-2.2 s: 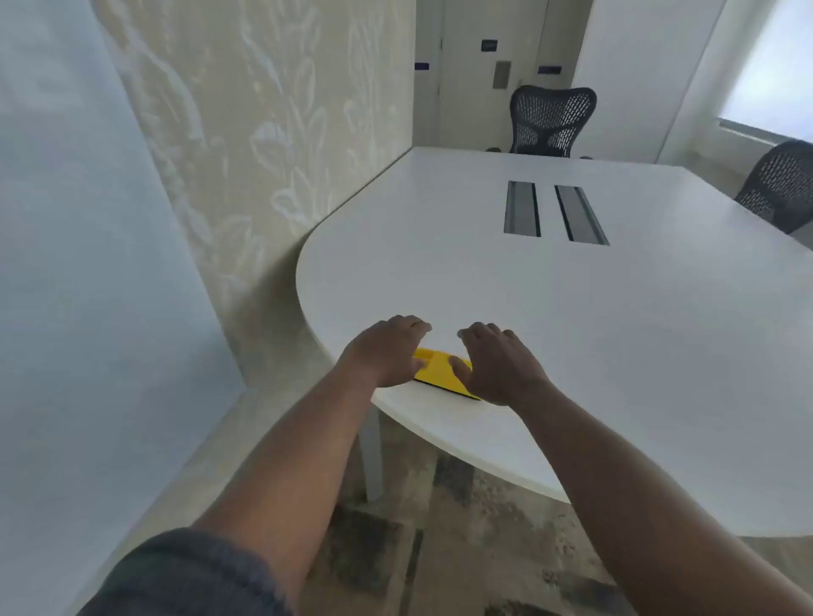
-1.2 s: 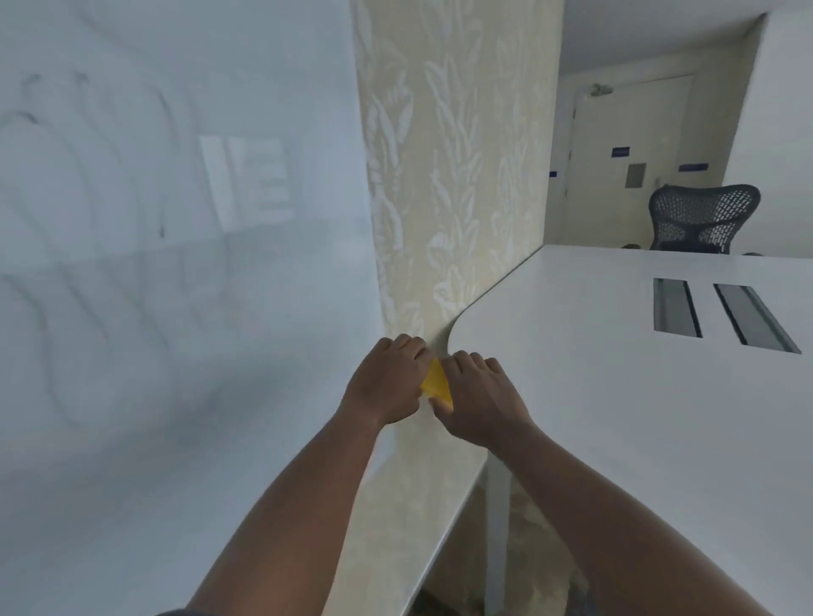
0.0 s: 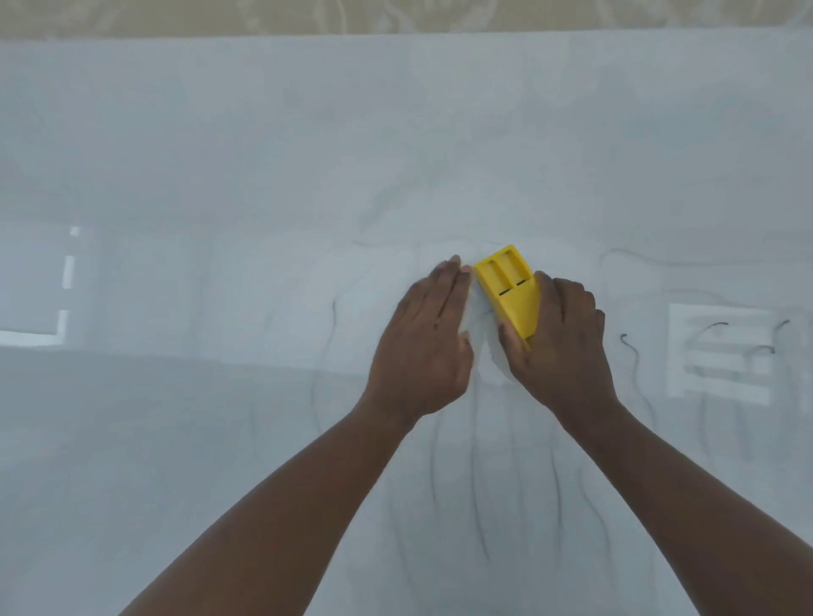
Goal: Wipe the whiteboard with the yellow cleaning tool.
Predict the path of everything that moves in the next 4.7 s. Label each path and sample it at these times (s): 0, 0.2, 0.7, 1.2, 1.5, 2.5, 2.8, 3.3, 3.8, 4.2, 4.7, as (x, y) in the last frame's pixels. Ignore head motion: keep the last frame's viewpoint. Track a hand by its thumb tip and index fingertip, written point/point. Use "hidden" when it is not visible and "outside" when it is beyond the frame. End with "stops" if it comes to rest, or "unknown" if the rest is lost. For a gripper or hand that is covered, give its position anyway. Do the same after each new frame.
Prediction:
yellow whiteboard eraser: (517, 298) (498, 269) (298, 268) (259, 509) outside (426, 309) (580, 278) (685, 274) (436, 298) (429, 470) outside
left hand: (455, 336)/(453, 275) (318, 331)/(308, 280) (213, 363)/(202, 318) (206, 367)/(197, 323) (256, 364)/(244, 317) (312, 338)/(303, 289) (353, 309)/(341, 261) (355, 309)/(342, 261) (361, 328)/(345, 278) (373, 390)/(351, 336) (428, 415)/(412, 358)
right hand: (509, 315)/(547, 282) (491, 287)/(529, 243) (296, 281)/(315, 238) (270, 534)/(258, 489) outside (421, 312)/(457, 282) (567, 285)/(618, 264) (672, 259)/(709, 265) (428, 306)/(458, 267) (429, 481)/(438, 437) outside

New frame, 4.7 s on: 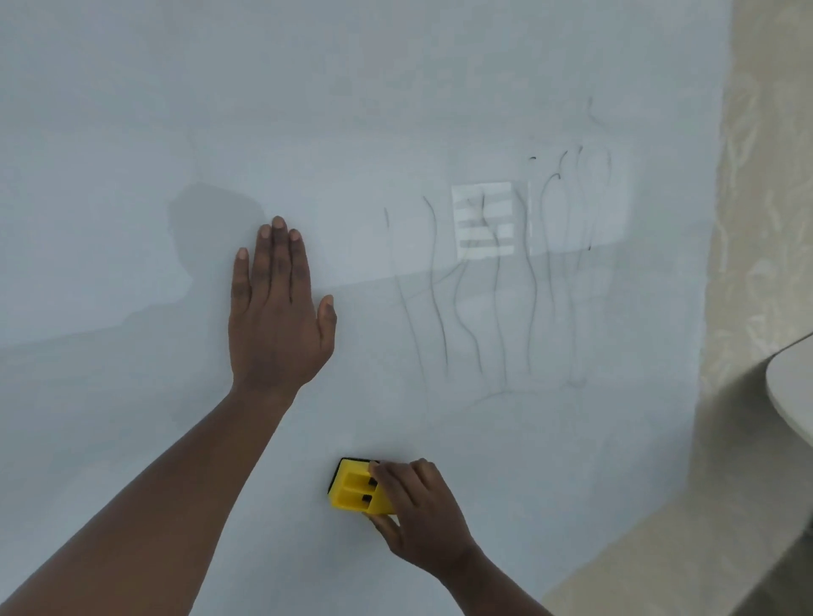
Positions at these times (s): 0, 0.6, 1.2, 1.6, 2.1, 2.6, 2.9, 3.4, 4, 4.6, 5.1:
yellow whiteboard eraser: (377, 488) (535, 392) (357, 555) (472, 366) (517, 184) (452, 88) (404, 228) (454, 363) (600, 200) (603, 98) (522, 206)
left hand: (319, 290)/(283, 231) (319, 294)/(287, 233) (320, 295)/(288, 235) (320, 297)/(288, 238) (311, 205)/(278, 133) (314, 199)/(277, 135) (307, 203)/(276, 142) (309, 213)/(275, 152) (407, 184)/(386, 124) (429, 173)/(402, 115) (430, 171)/(403, 114)
right hand: (364, 506)/(373, 461) (522, 386)/(555, 378) (347, 576)/(339, 539) (455, 376)/(484, 343) (499, 185)/(532, 164) (437, 95)/(466, 60) (391, 247)/(385, 200) (451, 368)/(433, 351) (586, 201)/(611, 201) (592, 98)/(627, 84) (515, 218)/(520, 175)

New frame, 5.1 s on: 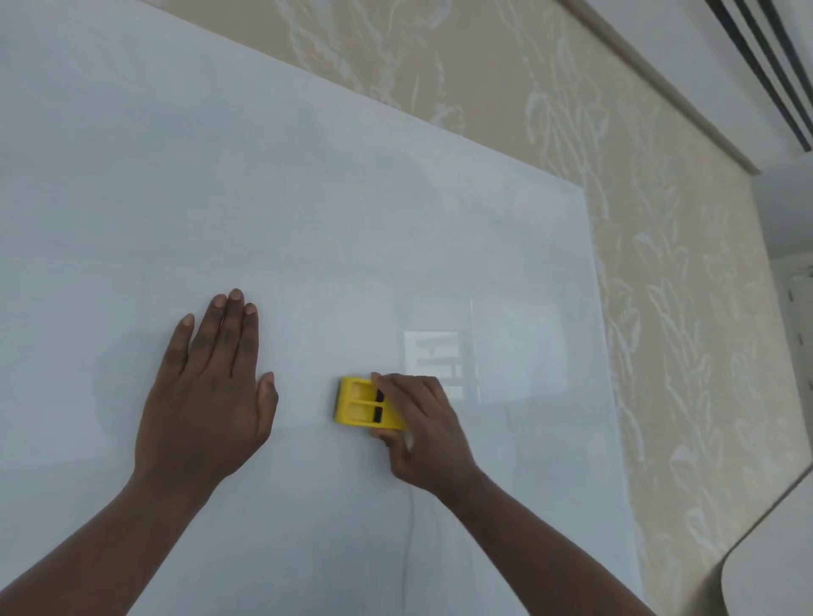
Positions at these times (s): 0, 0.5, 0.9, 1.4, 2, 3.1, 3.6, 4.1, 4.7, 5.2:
yellow whiteboard eraser: (384, 405) (487, 329) (515, 486) outside outside (444, 468) (419, 430) (433, 486) (341, 355) (334, 602)
left hand: (260, 367)/(236, 304) (262, 371)/(238, 311) (264, 403)/(244, 339) (251, 463)/(237, 392) (247, 477)/(233, 402) (245, 473)/(228, 399) (244, 471)/(227, 400) (244, 473)/(228, 403) (248, 476)/(233, 406) (239, 522)/(252, 454)
right hand: (377, 418)/(380, 372) (493, 359)/(482, 313) (513, 519)/(518, 469) outside outside/(390, 585) (423, 475)/(464, 448) (400, 431)/(440, 402) (430, 509)/(427, 457) (325, 369)/(345, 318) outside/(312, 569)

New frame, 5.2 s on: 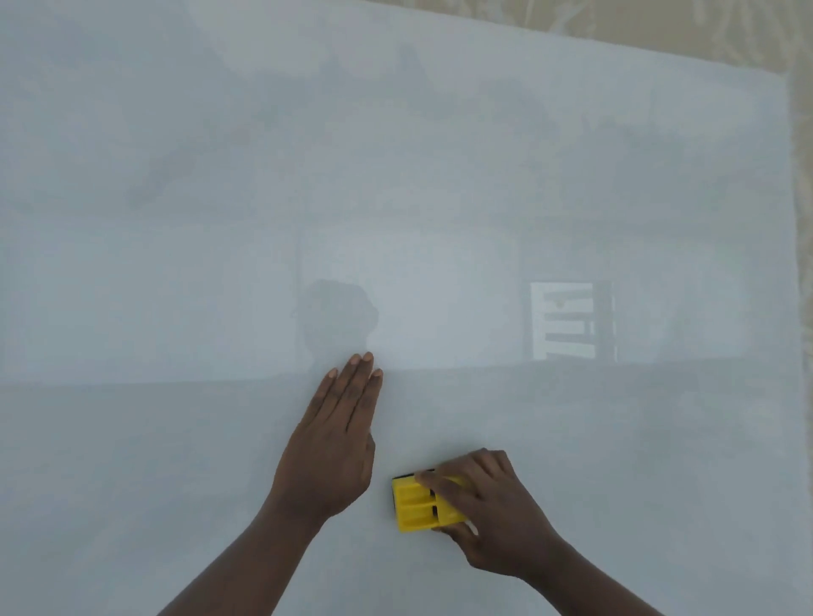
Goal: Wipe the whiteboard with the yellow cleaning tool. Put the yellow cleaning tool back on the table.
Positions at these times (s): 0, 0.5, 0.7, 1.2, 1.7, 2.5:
yellow whiteboard eraser: (438, 500) (408, 468) (403, 464) (518, 463) outside outside
left hand: (362, 424)/(371, 375) (396, 498)/(383, 436) (385, 491)/(376, 431) (468, 474)/(463, 417) outside outside
right hand: (431, 525)/(420, 471) (402, 493)/(398, 418) (401, 497)/(398, 413) (561, 491)/(564, 427) outside outside

